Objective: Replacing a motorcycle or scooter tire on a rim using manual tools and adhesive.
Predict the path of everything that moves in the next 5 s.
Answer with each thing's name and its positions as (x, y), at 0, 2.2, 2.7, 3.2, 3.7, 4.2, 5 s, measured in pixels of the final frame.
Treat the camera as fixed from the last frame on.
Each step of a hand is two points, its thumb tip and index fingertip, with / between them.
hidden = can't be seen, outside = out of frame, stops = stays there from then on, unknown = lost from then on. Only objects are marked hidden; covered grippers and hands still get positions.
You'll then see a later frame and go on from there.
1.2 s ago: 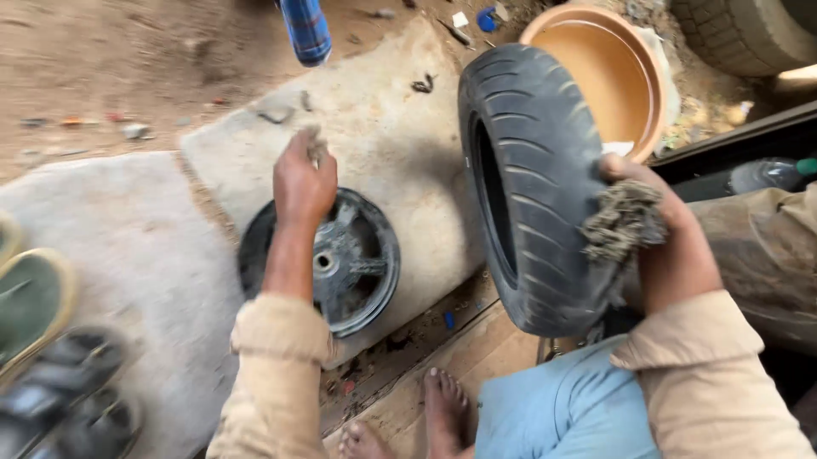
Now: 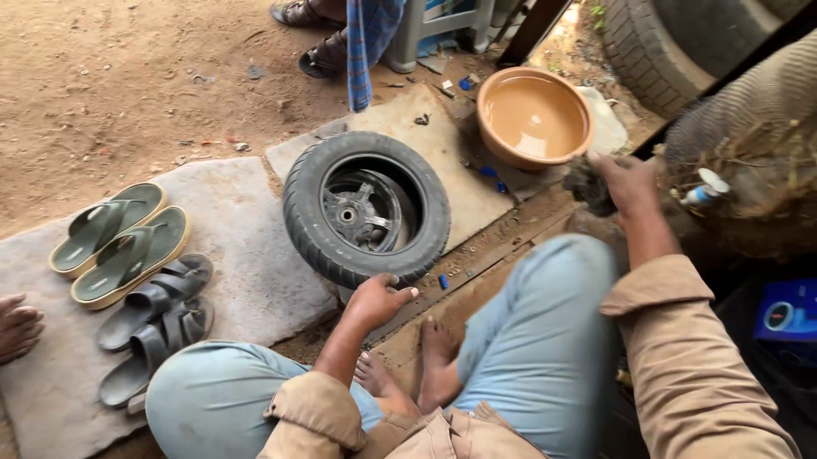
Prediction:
black scooter tire: (366, 208) hidden (382, 164) (382, 164) (382, 164) (382, 164) (361, 212)
small squeeze bottle with red nozzle: hidden hidden hidden hidden (395, 142) (431, 159) (435, 169)

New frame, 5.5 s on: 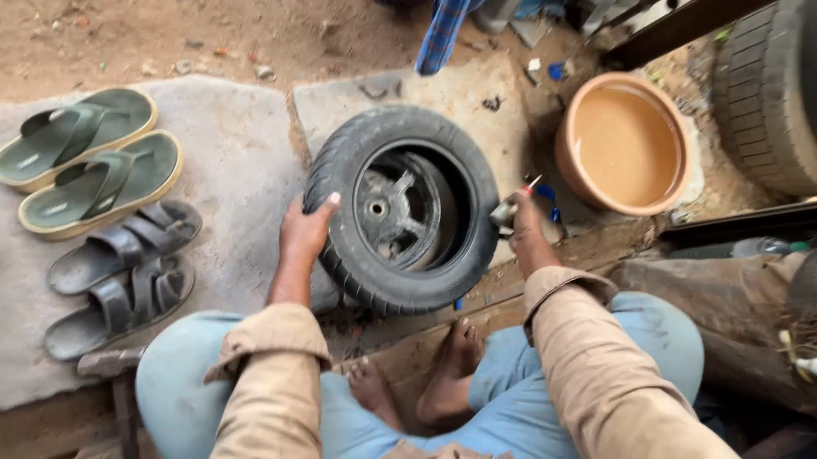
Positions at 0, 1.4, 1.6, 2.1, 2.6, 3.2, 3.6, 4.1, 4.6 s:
black scooter tire: (402, 209) (383, 216) (383, 216) (382, 212) (372, 213) (373, 217) stops
small squeeze bottle with red nozzle: (509, 209) (365, 183) (358, 186) (361, 240) (471, 211) (409, 212) (357, 212) (239, 204) (236, 198)
left hand: (336, 196)/(301, 192) (269, 201)/(246, 208) (271, 201)/(250, 208) (270, 198)/(248, 204) (277, 193)/(252, 195) (276, 188)/(259, 195) (332, 209)/(316, 225) (259, 200)/(245, 204) (251, 193)/(239, 198)
right hand: (507, 194)/(504, 196) (358, 189)/(376, 180) (348, 186)/(363, 185) (365, 242)/(374, 241) (463, 218)/(476, 218) (353, 148)/(355, 149) (347, 225)/(366, 196) (396, 290)/(359, 269) (353, 267)/(327, 238)

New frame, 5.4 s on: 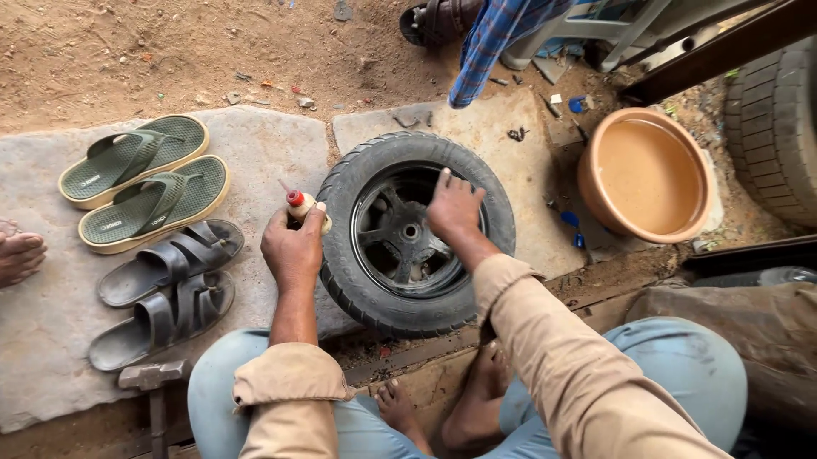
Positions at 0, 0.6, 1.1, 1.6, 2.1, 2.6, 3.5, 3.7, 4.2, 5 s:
black scooter tire: (415, 233) (411, 241) (411, 245) (417, 241) (418, 227) (418, 227) (418, 227) (408, 224) (410, 227) (412, 214)
small squeeze bottle with red nozzle: (305, 209) (308, 216) (298, 225) (302, 214) (267, 234) (261, 264) (259, 256) stops
left hand: (321, 207)/(304, 209) (324, 211)/(307, 214) (313, 216)/(295, 219) (319, 212)/(297, 211) (286, 233)/(260, 231) (275, 267)/(251, 254) (307, 224)/(298, 248) (328, 214)/(299, 230) (328, 217)/(307, 236) (321, 211)/(305, 233)
right hand: (438, 204)/(450, 169) (437, 306)/(443, 302) (473, 292)/(435, 276) (435, 285)/(385, 276) (407, 259)/(360, 245) (414, 279)/(376, 261) (494, 253)/(467, 248) (493, 215)/(468, 209) (404, 260)/(390, 225) (419, 171)/(419, 170)

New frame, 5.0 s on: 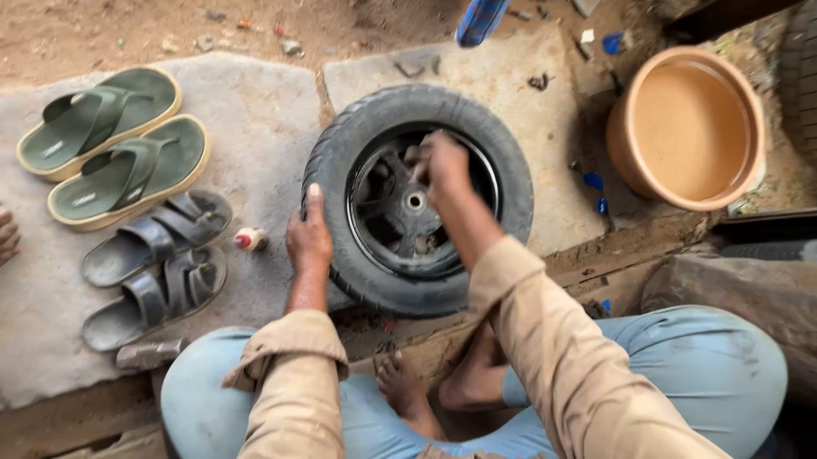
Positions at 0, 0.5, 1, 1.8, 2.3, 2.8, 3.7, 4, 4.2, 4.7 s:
black scooter tire: (419, 200) (410, 201) (411, 202) (445, 268) (515, 359) (516, 303) (491, 295) (506, 302) (508, 296) (479, 289)
left hand: (314, 190)/(299, 211) (314, 187)/(305, 208) (316, 189)/(304, 211) (315, 203)/(263, 186) (401, 264)/(274, 194) (422, 203)/(297, 126) (424, 188)/(299, 113) (431, 185)/(302, 105) (428, 173)/(303, 98) (416, 171)/(297, 99)
right hand: (427, 138)/(428, 135) (441, 297)/(417, 260) (498, 166)/(466, 162) (539, 192)/(514, 190) (488, 212)/(493, 192) (401, 267)/(410, 191) (464, 249)/(479, 194) (483, 216)/(487, 162) (494, 181)/(465, 137) (437, 266)/(449, 215)

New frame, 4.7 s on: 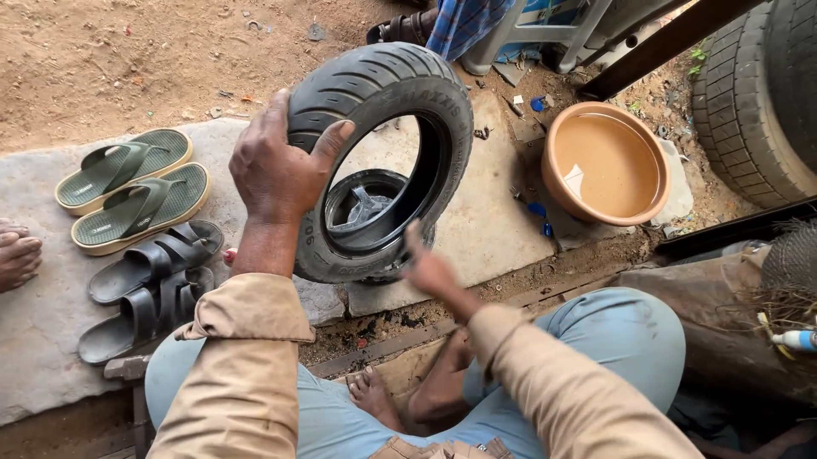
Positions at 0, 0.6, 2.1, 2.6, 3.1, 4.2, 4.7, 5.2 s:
right hand: (403, 259)/(412, 218) (398, 278)/(394, 224) (382, 275)/(361, 235) (333, 274)/(330, 225) (384, 171)/(376, 175) (396, 272)/(381, 240) (384, 179)/(375, 182) (461, 157)/(439, 130)

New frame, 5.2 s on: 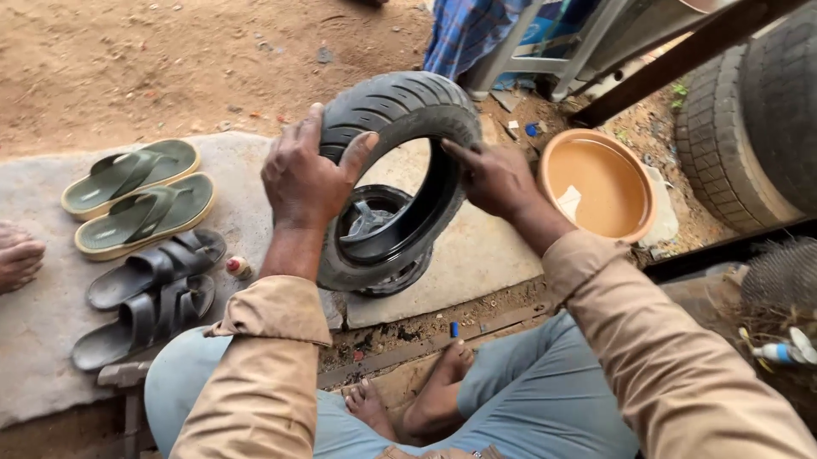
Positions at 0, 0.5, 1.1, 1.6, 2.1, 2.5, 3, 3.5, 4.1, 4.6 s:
black scooter tire: (389, 180) (400, 179) (396, 173) (397, 170) (398, 168) (396, 174) (402, 172) (407, 175) (401, 178) (392, 183)
left hand: (375, 139)/(313, 108) (385, 136)/(322, 101) (376, 129)/(314, 98) (372, 129)/(311, 99) (381, 130)/(321, 94) (382, 134)/(321, 100) (382, 132)/(322, 98) (391, 138)/(331, 100) (388, 137)/(326, 103) (392, 148)/(336, 103)
right hand: (463, 170)/(443, 143) (413, 163)/(446, 136) (469, 194)/(437, 167) (372, 288)/(373, 236) (371, 230)/(370, 214) (488, 160)/(443, 152) (351, 267)/(356, 231) (362, 247)/(356, 216) (433, 230)/(440, 195) (476, 160)/(461, 150)

